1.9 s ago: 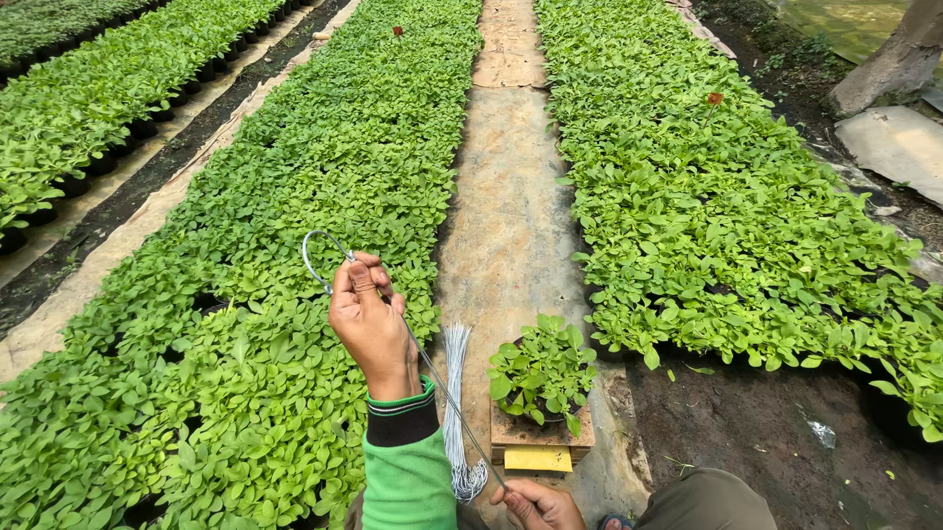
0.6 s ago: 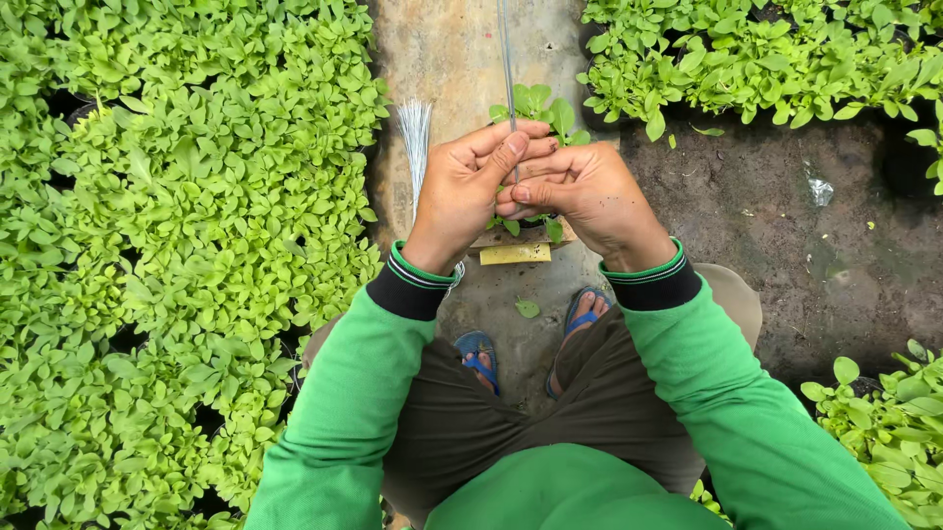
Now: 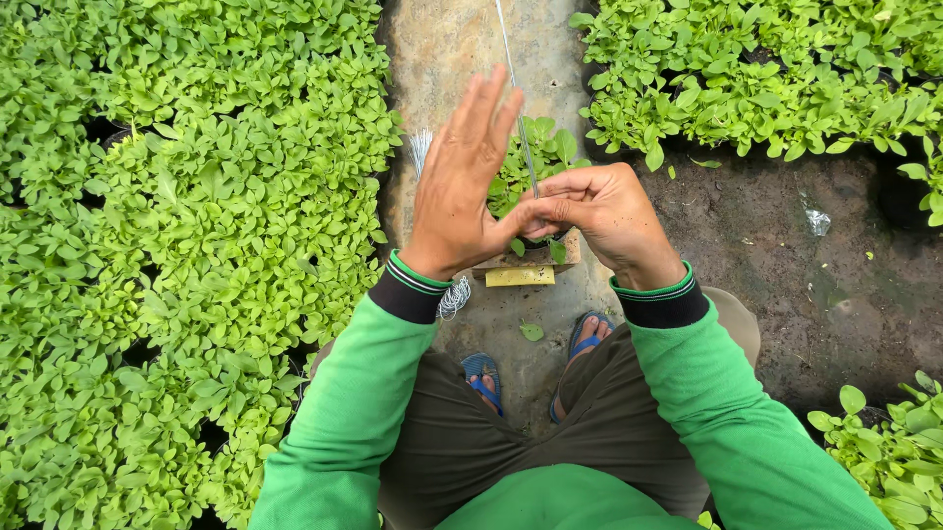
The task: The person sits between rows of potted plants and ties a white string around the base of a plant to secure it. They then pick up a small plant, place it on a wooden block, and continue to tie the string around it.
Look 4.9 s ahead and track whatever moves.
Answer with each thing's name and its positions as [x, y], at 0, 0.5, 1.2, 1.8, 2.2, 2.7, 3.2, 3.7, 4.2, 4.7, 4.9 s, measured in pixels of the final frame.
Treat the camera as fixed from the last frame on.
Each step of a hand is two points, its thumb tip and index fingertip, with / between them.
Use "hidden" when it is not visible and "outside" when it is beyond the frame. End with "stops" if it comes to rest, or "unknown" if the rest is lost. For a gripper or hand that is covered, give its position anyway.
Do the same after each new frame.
three-strand wire pot hanger with hook: [525, 140] [567, 98] [697, 208] [668, 241] [561, 110] [565, 123] [573, 149] [589, 148] [587, 153] [591, 118] [594, 119]
left hand: [555, 200]/[521, 91] [547, 198]/[587, 165] [576, 205]/[580, 196] [571, 276]/[579, 274] [542, 193]/[546, 187] [547, 195]/[548, 192] [502, 168]/[504, 169] [542, 212]/[545, 201] [541, 209]/[545, 197] [547, 210]/[553, 182] [550, 211]/[556, 180]
right hand: [538, 201]/[528, 197] [558, 225]/[550, 221] [900, 252]/[877, 246] [884, 179]/[843, 188] [557, 179]/[552, 169] [562, 178]/[554, 173] [591, 159]/[582, 163] [596, 158]/[590, 158] [605, 157]/[597, 156] [599, 159]/[590, 161] [599, 160]/[590, 162]

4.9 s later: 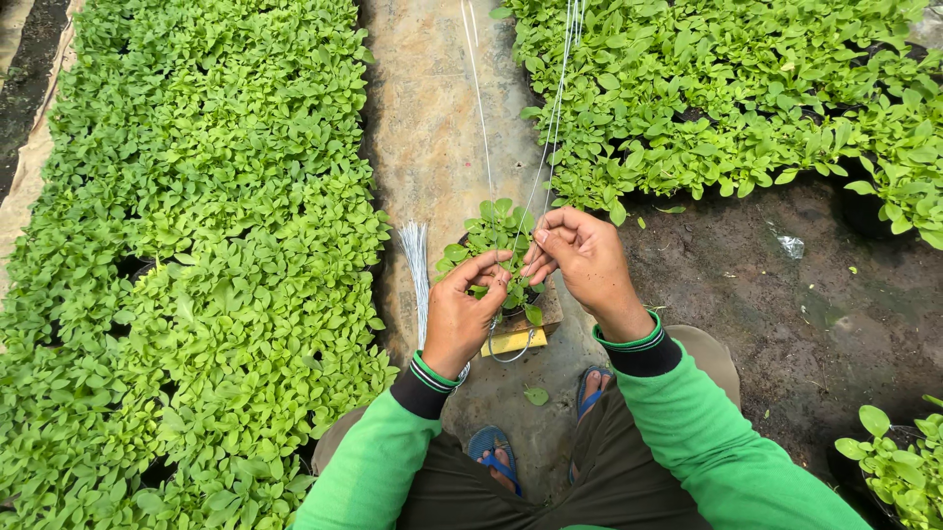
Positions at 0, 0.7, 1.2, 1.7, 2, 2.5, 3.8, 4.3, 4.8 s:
three-strand wire pot hanger with hook: [529, 199] [498, 210] [484, 212] [497, 200] [530, 195] [558, 212] [555, 190] [573, 202] [573, 201]
left hand: [507, 280]/[508, 254] [483, 266]/[488, 247] [485, 265]/[498, 249] [473, 265]/[480, 240] [485, 265]/[464, 210] [485, 264]/[497, 252] [497, 273]/[504, 236] [498, 270]/[508, 262] [496, 270]/[505, 266]
right hand: [542, 231]/[535, 234] [545, 222]/[539, 222] [539, 226]/[535, 225] [520, 241]/[514, 226] [547, 214]/[547, 207] [571, 202]/[565, 187] [529, 239]/[537, 209] [534, 250]/[539, 238] [538, 245]/[542, 235]

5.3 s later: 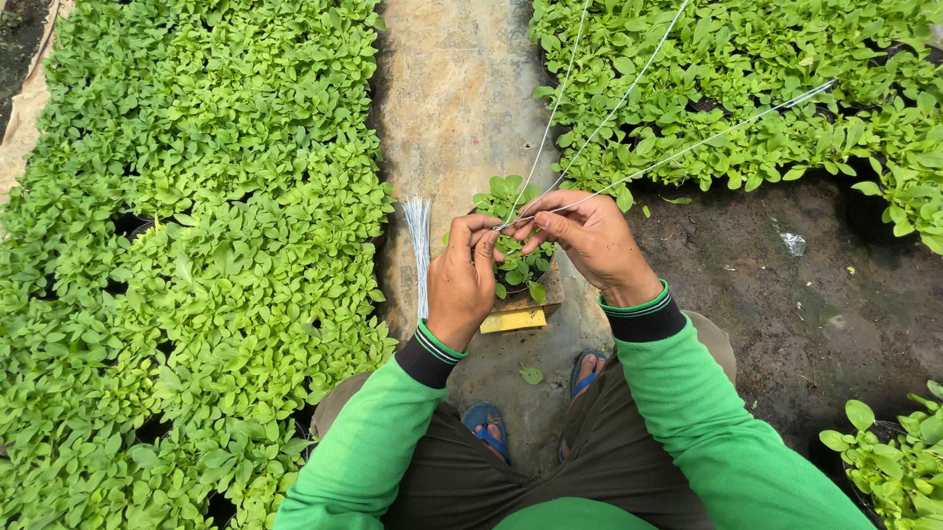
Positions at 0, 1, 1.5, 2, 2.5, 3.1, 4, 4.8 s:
three-strand wire pot hanger with hook: [567, 171] [582, 172] [571, 162] [560, 163] [529, 151] [551, 157] [603, 163] [590, 147]
left hand: [490, 231]/[490, 220] [513, 249]/[527, 235] [522, 253]/[524, 235] [500, 233]/[503, 224] [486, 225]/[488, 215] [492, 227]/[499, 211] [519, 244]/[529, 237] [484, 227]/[493, 215]
right hand: [540, 219]/[523, 212] [554, 213]/[547, 200] [544, 214]/[541, 206] [541, 213]/[533, 200] [537, 199]/[535, 200] [540, 215]/[532, 190] [561, 208]/[562, 188] [572, 219]/[549, 161]

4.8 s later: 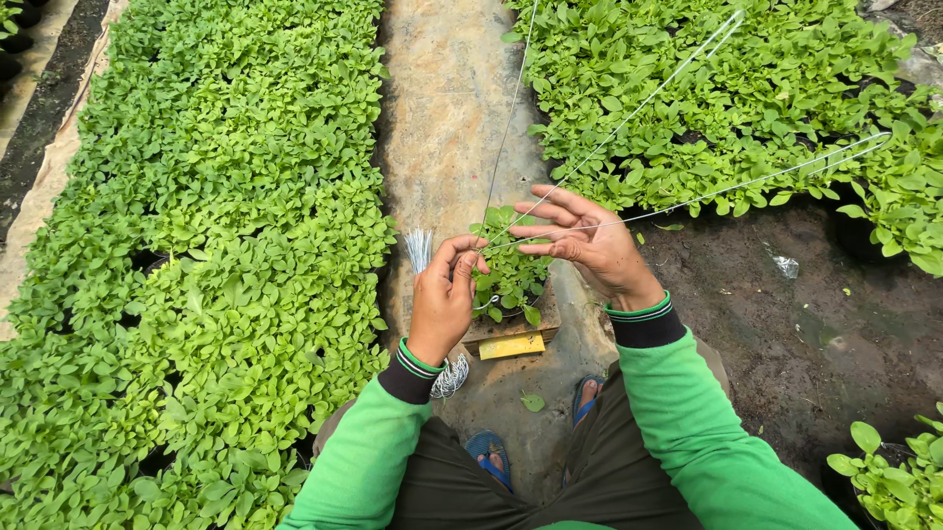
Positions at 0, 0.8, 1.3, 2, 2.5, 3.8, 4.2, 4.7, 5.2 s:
three-strand wire pot hanger with hook: [567, 180] [597, 215] [557, 204] [542, 216] [557, 222] [469, 231] [380, 216] [377, 208] [383, 200]
left hand: [473, 255]/[482, 243] [489, 263]/[501, 260] [437, 258]/[449, 245] [422, 252]/[427, 246] [456, 280]/[467, 278] [314, 267]/[328, 256] [232, 214]/[254, 202] [293, 192]/[282, 164] [323, 162]/[313, 160]
right hand: [552, 244]/[531, 193] [595, 205]/[574, 192] [706, 164]/[697, 148] [683, 173]/[669, 171] [750, 158]/[725, 143] [670, 153]/[683, 105] [547, 255]/[539, 237] [521, 284]/[521, 273] [487, 334]/[490, 333]

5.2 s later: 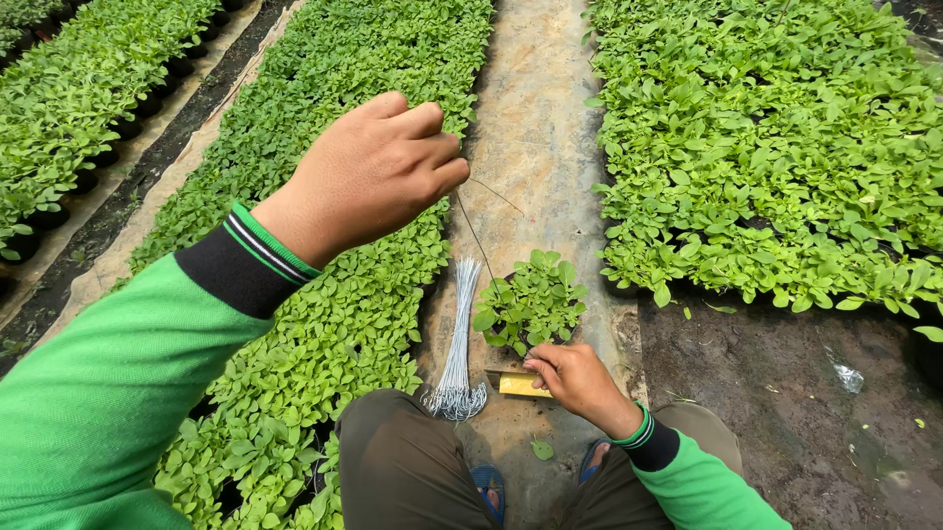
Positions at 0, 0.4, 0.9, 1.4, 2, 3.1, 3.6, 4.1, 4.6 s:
three-strand wire pot hanger with hook: [469, 221] [504, 229] [521, 259] [534, 253] [534, 254] [549, 245] [537, 234] [527, 233] [521, 238]
left hand: [439, 179]/[431, 176] [504, 193]/[492, 188] [502, 241]/[504, 223] [529, 392]/[524, 386] [521, 355]/[519, 352] [498, 319]/[494, 308] [522, 335]/[522, 319] [523, 336]/[519, 325] [520, 335]/[523, 316]
right hand: [527, 364]/[530, 365] [514, 377]/[522, 381] [547, 369]/[554, 362] [553, 354]/[562, 353] [565, 345]/[572, 348] [551, 328]/[554, 313] [540, 339]/[543, 323] stops

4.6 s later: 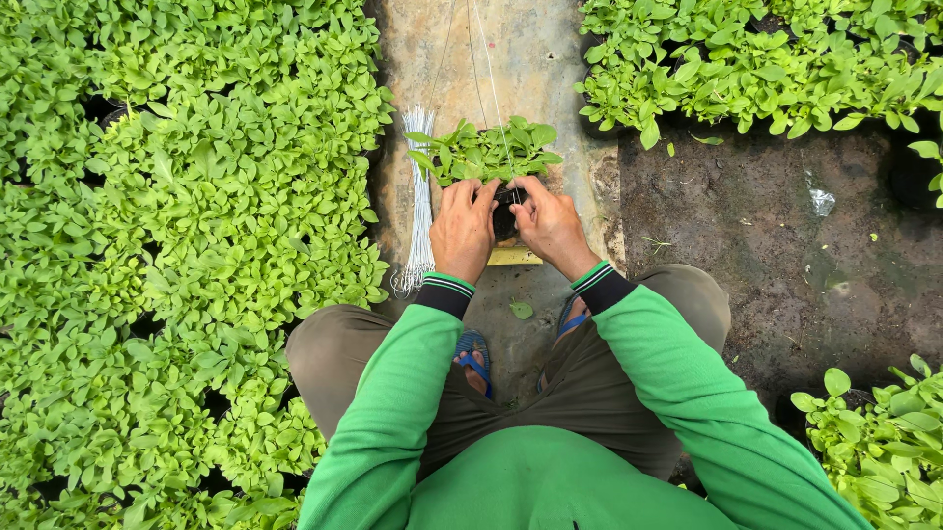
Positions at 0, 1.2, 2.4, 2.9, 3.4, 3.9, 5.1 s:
three-strand wire pot hanger with hook: [483, 66] [519, 58] outside [619, 111] [535, 162] [480, 107] [640, 71]
leafy plant in black pot: [491, 174] [488, 168] [497, 162] [525, 182] [531, 196] [528, 192] [510, 188]
left hand: [494, 205]/[496, 181] [512, 201]/[498, 193] [521, 202]/[519, 174] [550, 206]/[558, 175] unknown
right hand: [515, 207]/[513, 186] [514, 178]/[521, 160] [530, 173]/[544, 176] [565, 210]/[559, 224] [566, 225]/[558, 195] [572, 220]/[565, 194] [574, 226]/[561, 221]

